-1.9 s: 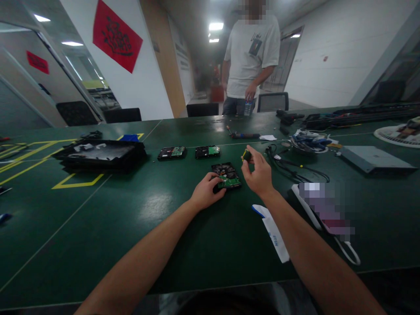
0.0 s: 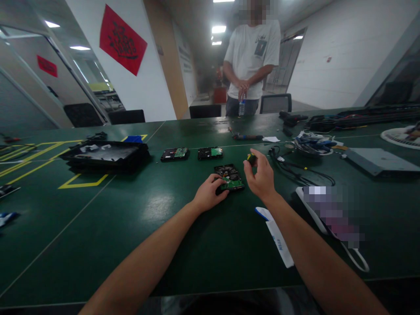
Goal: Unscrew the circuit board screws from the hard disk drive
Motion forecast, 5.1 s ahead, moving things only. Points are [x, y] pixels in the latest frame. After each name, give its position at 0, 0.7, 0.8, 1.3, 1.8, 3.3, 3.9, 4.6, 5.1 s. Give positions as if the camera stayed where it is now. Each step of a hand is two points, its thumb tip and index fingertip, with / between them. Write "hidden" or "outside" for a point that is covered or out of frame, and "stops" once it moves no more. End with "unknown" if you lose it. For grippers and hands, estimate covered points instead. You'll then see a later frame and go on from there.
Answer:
right hand: [247, 162]/[250, 150] [253, 156]/[245, 154] [250, 156]/[245, 155] [261, 149]/[247, 160] [255, 152]/[248, 159] [263, 150]/[247, 161] [254, 153]/[249, 162] [255, 154]/[248, 161] [253, 154]/[246, 160]

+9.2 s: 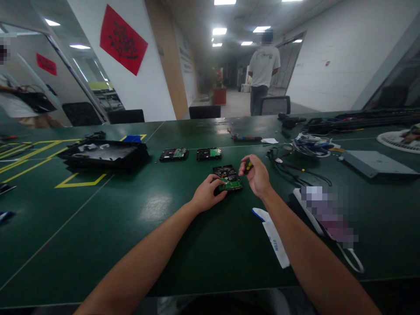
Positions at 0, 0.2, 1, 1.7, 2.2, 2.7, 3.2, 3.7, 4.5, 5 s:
right hand: [252, 155]/[244, 160] [250, 156]/[245, 161] [243, 160]/[243, 162] [253, 155]/[245, 162] [251, 155]/[246, 159] [253, 156]/[257, 155] [243, 164]/[249, 153] stops

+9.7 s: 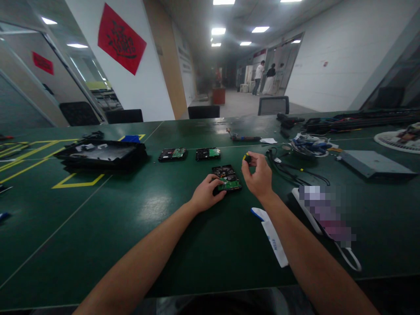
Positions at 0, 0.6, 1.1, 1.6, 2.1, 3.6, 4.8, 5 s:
right hand: [244, 163]/[248, 153] [244, 163]/[247, 154] [245, 162]/[250, 154] [245, 163]/[249, 153] [245, 162]/[250, 153] [250, 156]/[248, 159] [251, 154]/[243, 165] [254, 154]/[240, 163]

